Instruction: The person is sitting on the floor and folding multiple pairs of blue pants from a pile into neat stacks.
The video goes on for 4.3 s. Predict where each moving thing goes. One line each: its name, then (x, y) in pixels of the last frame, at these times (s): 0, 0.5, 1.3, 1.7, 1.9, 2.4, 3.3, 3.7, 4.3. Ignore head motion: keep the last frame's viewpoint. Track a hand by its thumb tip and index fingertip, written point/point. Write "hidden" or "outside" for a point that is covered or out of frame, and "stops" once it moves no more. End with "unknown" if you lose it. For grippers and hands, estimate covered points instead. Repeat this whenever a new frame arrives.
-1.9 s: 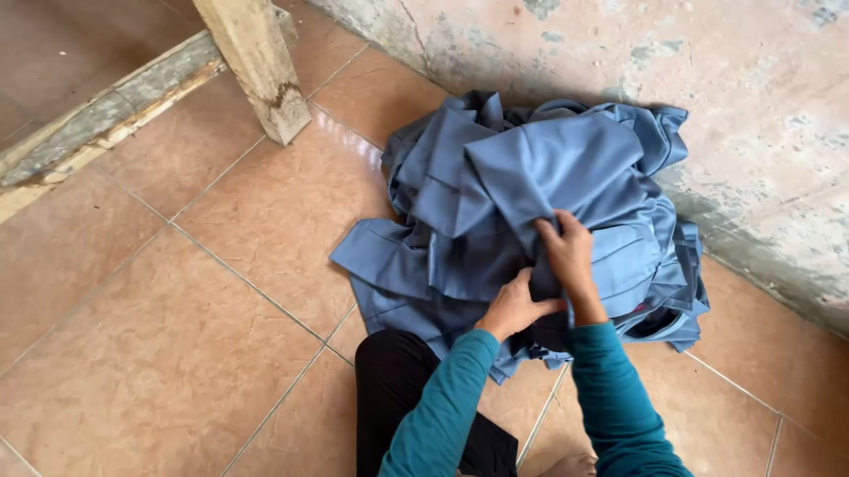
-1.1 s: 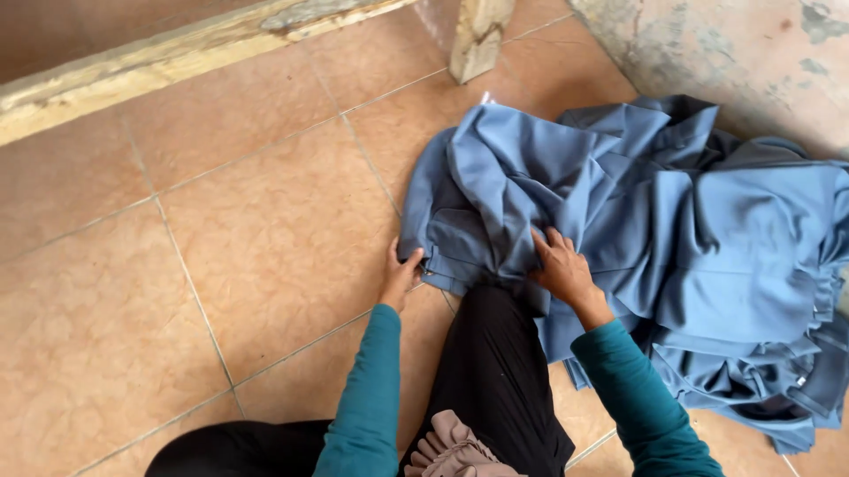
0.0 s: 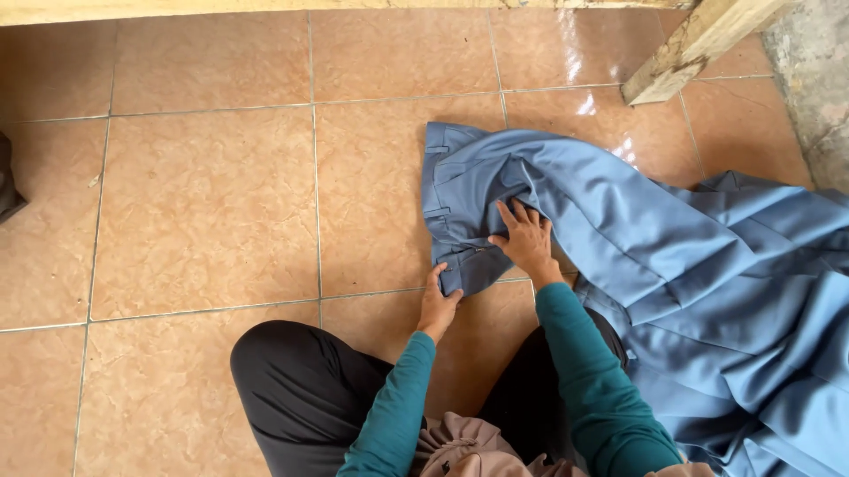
blue pants: (590, 219) (586, 225) (568, 234) (547, 241) (475, 228) (419, 224) (416, 193) (420, 211) (320, 250)
left hand: (460, 290)/(444, 264) (433, 260)/(417, 244) (413, 252)/(385, 253) (370, 255)/(340, 247) (275, 274)/(242, 278) (425, 299)/(412, 306) (365, 206)/(367, 244) (378, 250)/(374, 279) (248, 279)/(237, 292)
right hand: (492, 240)/(498, 203) (498, 225)/(511, 223) (440, 270)/(447, 271) (457, 271)/(442, 248) (460, 283)/(441, 256) (498, 282)/(496, 260) (595, 193)/(583, 165) (543, 239)/(543, 204) (453, 309)/(438, 282)

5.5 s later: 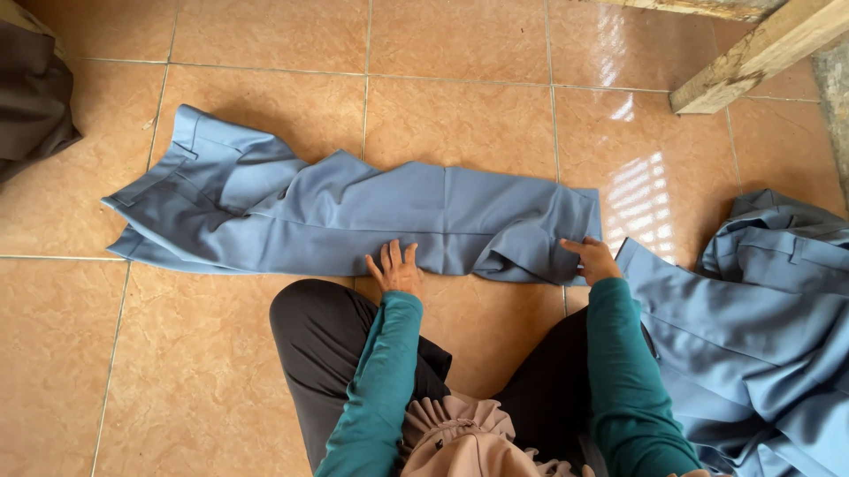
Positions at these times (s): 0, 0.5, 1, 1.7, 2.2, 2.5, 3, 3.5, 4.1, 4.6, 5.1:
blue pants: (358, 216) (358, 219) (361, 221) (372, 225) (372, 210) (379, 215) (381, 220) (385, 221) (407, 227) (391, 227) (376, 222)
left hand: (416, 269)/(411, 247) (415, 264)/(412, 262) (429, 274)/(427, 263) (408, 235)/(434, 233) (356, 254)/(372, 259) (389, 264)/(406, 279) (476, 288)/(475, 273) (479, 289)/(475, 295) (491, 301)/(495, 304) (520, 318)/(521, 314) (441, 272)/(440, 256)
right hand: (560, 241)/(573, 236) (587, 247)/(598, 244) (578, 246)/(606, 243) (665, 223)/(660, 221) (617, 240)/(627, 237) (636, 244)/(647, 239) (640, 244)/(653, 243) (641, 248)/(651, 249) (684, 213)/(686, 216) (494, 186)/(510, 169) (532, 228)/(542, 215)

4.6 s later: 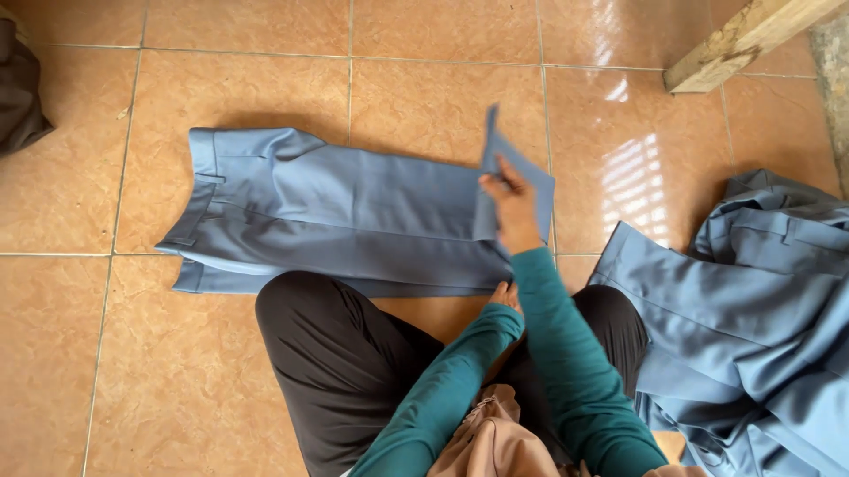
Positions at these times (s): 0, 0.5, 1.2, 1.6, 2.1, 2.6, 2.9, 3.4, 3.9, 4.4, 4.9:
blue pants: (378, 219) (364, 214) (359, 215) (416, 211) (451, 207) (448, 206) (452, 205) (444, 203) (429, 195) stops
left hand: (512, 307)/(513, 303) (430, 263)/(429, 248) (387, 254)/(380, 252) (432, 250)/(431, 231) (466, 249)/(466, 226) (309, 212)/(274, 206) (320, 220)/(291, 207) (301, 242)/(288, 225) (286, 244)/(251, 208) (439, 273)/(439, 263) (435, 267)/(435, 262)
right hand: (481, 175)/(497, 157) (522, 217)/(532, 203) (511, 222)/(526, 222) (586, 213)/(596, 215) (612, 213)/(621, 206) (392, 262)/(394, 226) (408, 238)/(389, 217) (416, 269)/(391, 252) (418, 254)/(407, 245) (470, 265)/(472, 249) (472, 255)/(474, 252)

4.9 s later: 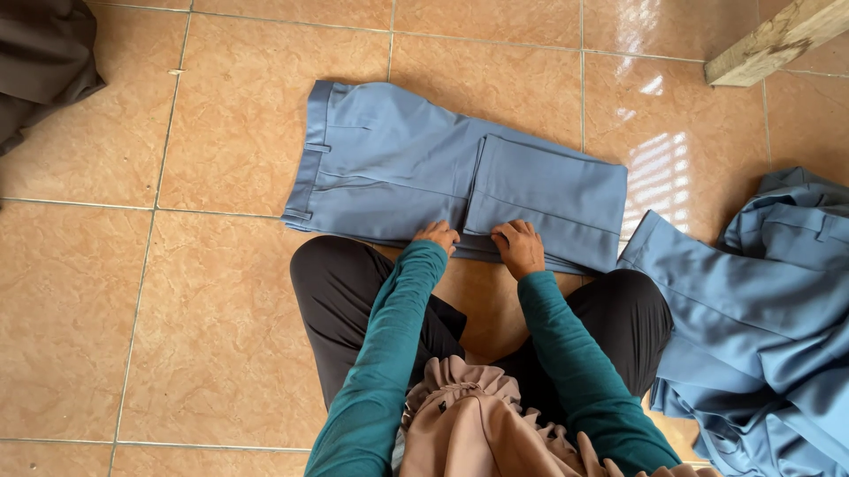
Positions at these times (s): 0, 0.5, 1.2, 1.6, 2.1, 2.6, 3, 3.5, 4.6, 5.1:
left hand: (455, 248)/(455, 243) (465, 233)/(446, 236) (459, 253)/(461, 243) (456, 257)/(456, 247) (459, 255)/(454, 251) (457, 214)/(458, 194) (520, 190)/(521, 163) (481, 165)/(473, 140) (500, 218)/(491, 189) (490, 213)/(487, 185)
right hand: (494, 237)/(496, 234) (486, 247)/(488, 243) (520, 252)/(514, 253) (522, 256)/(521, 256) (523, 264)/(522, 263) (592, 219)/(606, 214) (544, 186)/(563, 165) (593, 192)/(613, 184) (534, 211)/(548, 196) (527, 211)/(539, 193)

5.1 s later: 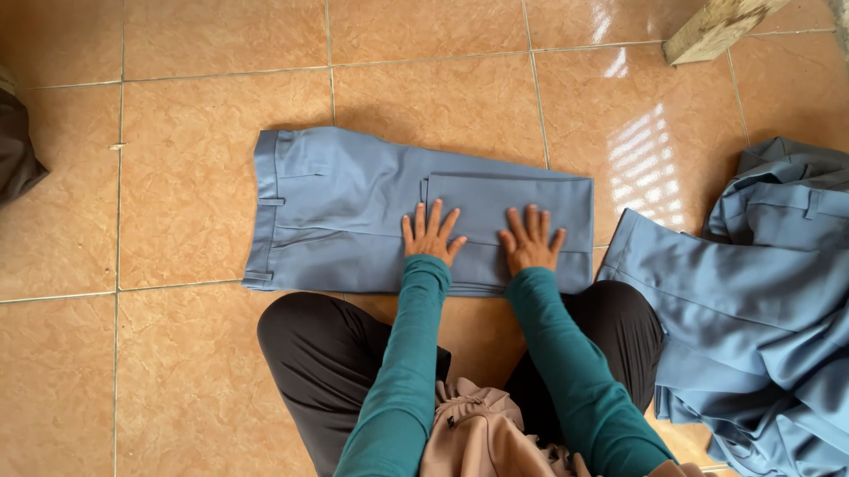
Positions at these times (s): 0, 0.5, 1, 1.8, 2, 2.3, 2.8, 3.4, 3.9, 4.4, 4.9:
blue pants: (418, 219) (416, 218) (424, 211) (458, 213) (432, 210) (416, 210) (446, 215) (479, 220) (464, 223) stops
left hand: (464, 240)/(456, 211) (461, 251)/(442, 221) (460, 241)/(448, 211) (491, 309)/(480, 264) (513, 302)/(487, 268) (502, 284)/(483, 266) (537, 293)/(530, 288) (428, 235)/(418, 211) (402, 271)/(385, 244) (449, 246)/(442, 220) (457, 216)/(453, 188)
right hand: (501, 232)/(512, 210) (576, 225)/(591, 227) (579, 228)/(591, 227) (570, 175)/(588, 153) (489, 161)/(505, 146) (400, 204)/(407, 177) (519, 218)/(540, 206) (543, 226)/(574, 209) (518, 234)/(546, 211) (458, 244)/(463, 220) (457, 202)/(465, 176)

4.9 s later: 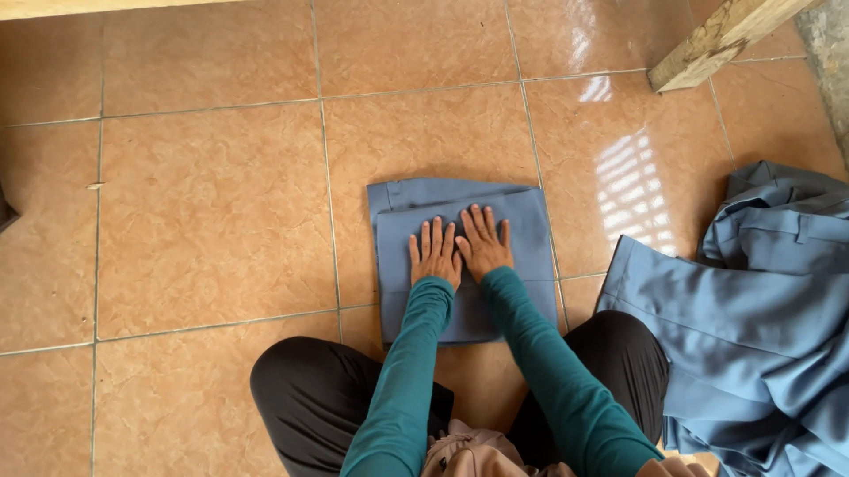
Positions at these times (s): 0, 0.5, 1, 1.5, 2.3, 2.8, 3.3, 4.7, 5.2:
blue pants: (463, 260) (460, 263) (462, 261) (464, 260) (466, 262) (468, 262) (468, 266) (438, 271) (443, 252)
left hand: (457, 253)/(452, 225) (455, 226)/(440, 196) (443, 236)/(420, 211) (435, 271)/(413, 249) (470, 307)/(467, 280) (467, 284)/(461, 254) (460, 274)/(445, 244) (400, 301)/(387, 304) (456, 240)/(420, 212)
right hand: (456, 239)/(463, 212) (490, 213)/(507, 185) (506, 221)/(526, 201) (508, 262)/(517, 240) (470, 292)/(472, 266) (467, 274)/(472, 248) (483, 262)/(491, 238) (508, 330)/(488, 285) (480, 297)/(488, 279)

